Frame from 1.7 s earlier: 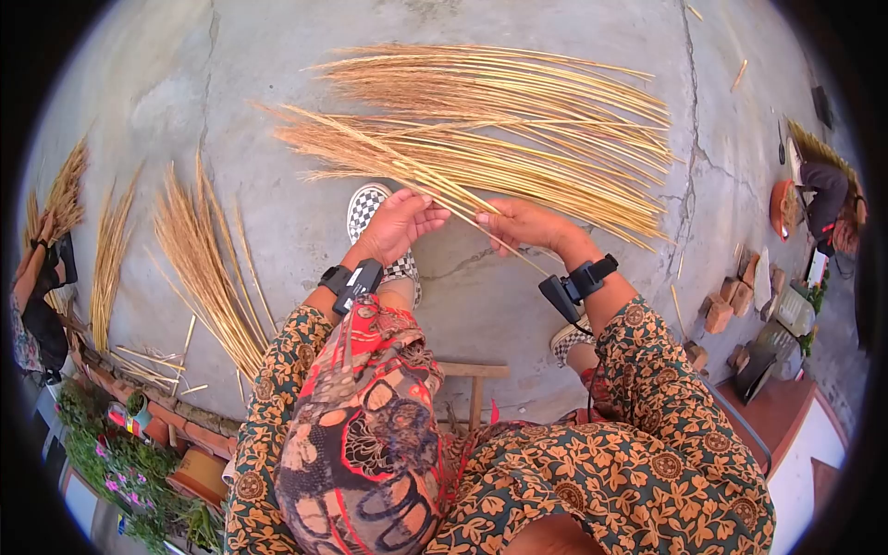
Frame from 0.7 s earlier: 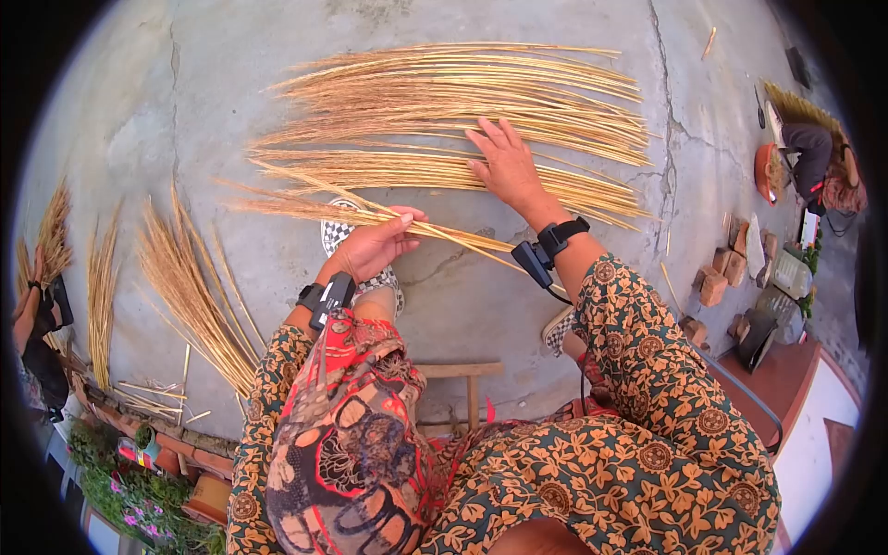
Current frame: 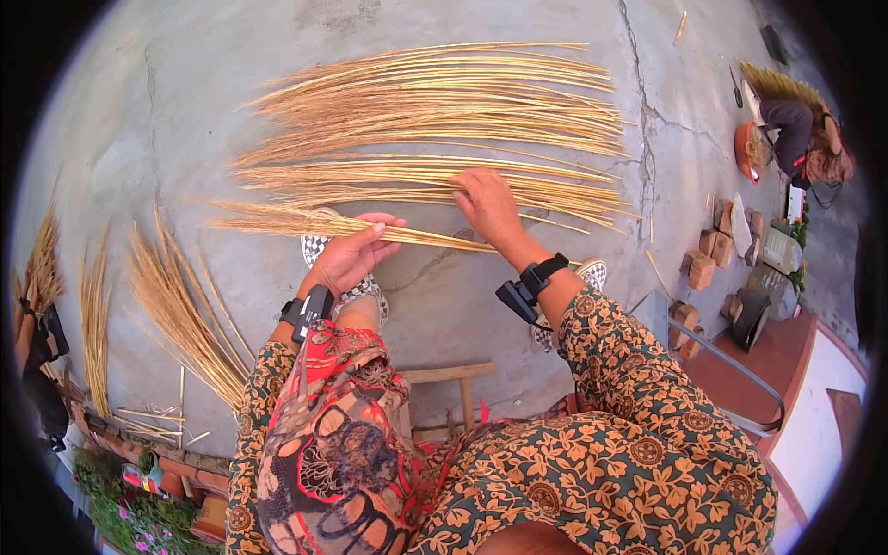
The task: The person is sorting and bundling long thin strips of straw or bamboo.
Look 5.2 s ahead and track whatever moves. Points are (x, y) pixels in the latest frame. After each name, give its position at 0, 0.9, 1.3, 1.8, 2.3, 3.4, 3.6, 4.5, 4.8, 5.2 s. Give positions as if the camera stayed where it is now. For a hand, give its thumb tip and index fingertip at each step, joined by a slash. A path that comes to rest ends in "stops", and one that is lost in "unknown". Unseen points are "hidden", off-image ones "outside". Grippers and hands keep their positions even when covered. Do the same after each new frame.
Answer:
single straw stalk: hidden (431, 155) (422, 196) (413, 218) hidden hidden hidden hidden hidden hidden
single straw stalk: hidden hidden hidden hidden hidden hidden hidden (416, 174) (414, 180) (406, 221)
right hand: (460, 196)/(456, 179) (466, 157)/(466, 151) (446, 202)/(448, 195) (433, 222)/(433, 214) (449, 167)/(446, 155) (448, 200)/(451, 198) (449, 212)/(450, 209) (451, 187)/(456, 182) (454, 190)/(459, 190) (447, 224)/(450, 221)

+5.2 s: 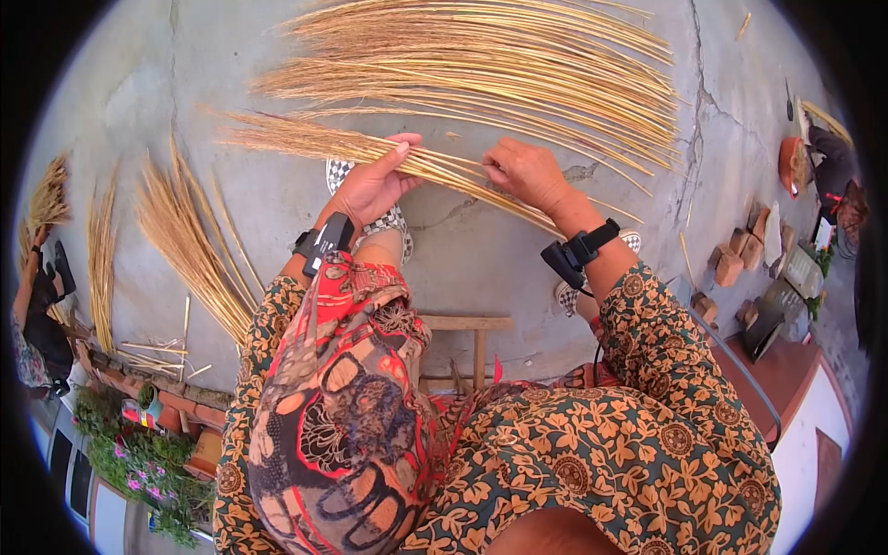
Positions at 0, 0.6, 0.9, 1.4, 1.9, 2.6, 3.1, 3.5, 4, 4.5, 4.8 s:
small bundle of straw stalks: (397, 155) (379, 142) (379, 143) (380, 145) (375, 144) (369, 145) (372, 147) (375, 146) (376, 146) (362, 147) (376, 142)
left hand: (401, 145)/(417, 137) (367, 130)/(380, 121) (368, 130)/(382, 121) (365, 131)/(379, 124) (355, 131)/(370, 124) (354, 132)/(367, 126) (357, 133)/(372, 127) (360, 133)/(373, 127) (362, 133)/(375, 127) (340, 133)/(353, 128) (358, 132)/(369, 126)
right hand: (489, 164)/(492, 162) (470, 216)/(450, 196) (463, 209)/(439, 183) (479, 228)/(460, 205) (453, 237)/(448, 226) (443, 261)/(439, 254) (436, 261)/(431, 253) (462, 276)/(459, 272) (462, 254)/(461, 253) (475, 248)/(475, 246) (472, 265)/(466, 261)

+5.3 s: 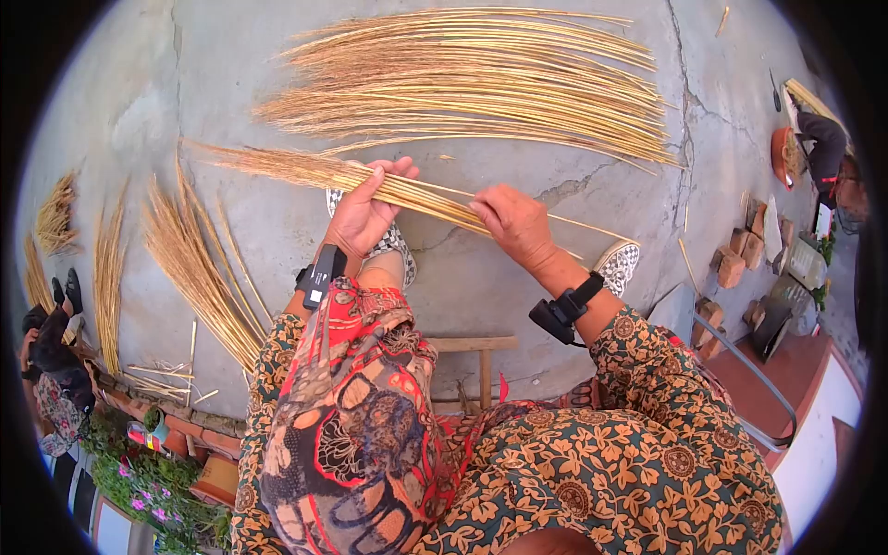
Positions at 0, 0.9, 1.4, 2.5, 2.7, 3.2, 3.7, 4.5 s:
single straw stalk: hidden hidden hidden (483, 117) (481, 118) (450, 167) hidden hidden
right hand: (477, 215)/(476, 206) (468, 178)/(466, 150) (484, 155)/(483, 122) (516, 126)/(512, 119) (517, 125)/(513, 121) (465, 173)/(460, 163) (481, 147)/(479, 112) (518, 121)/(520, 108)

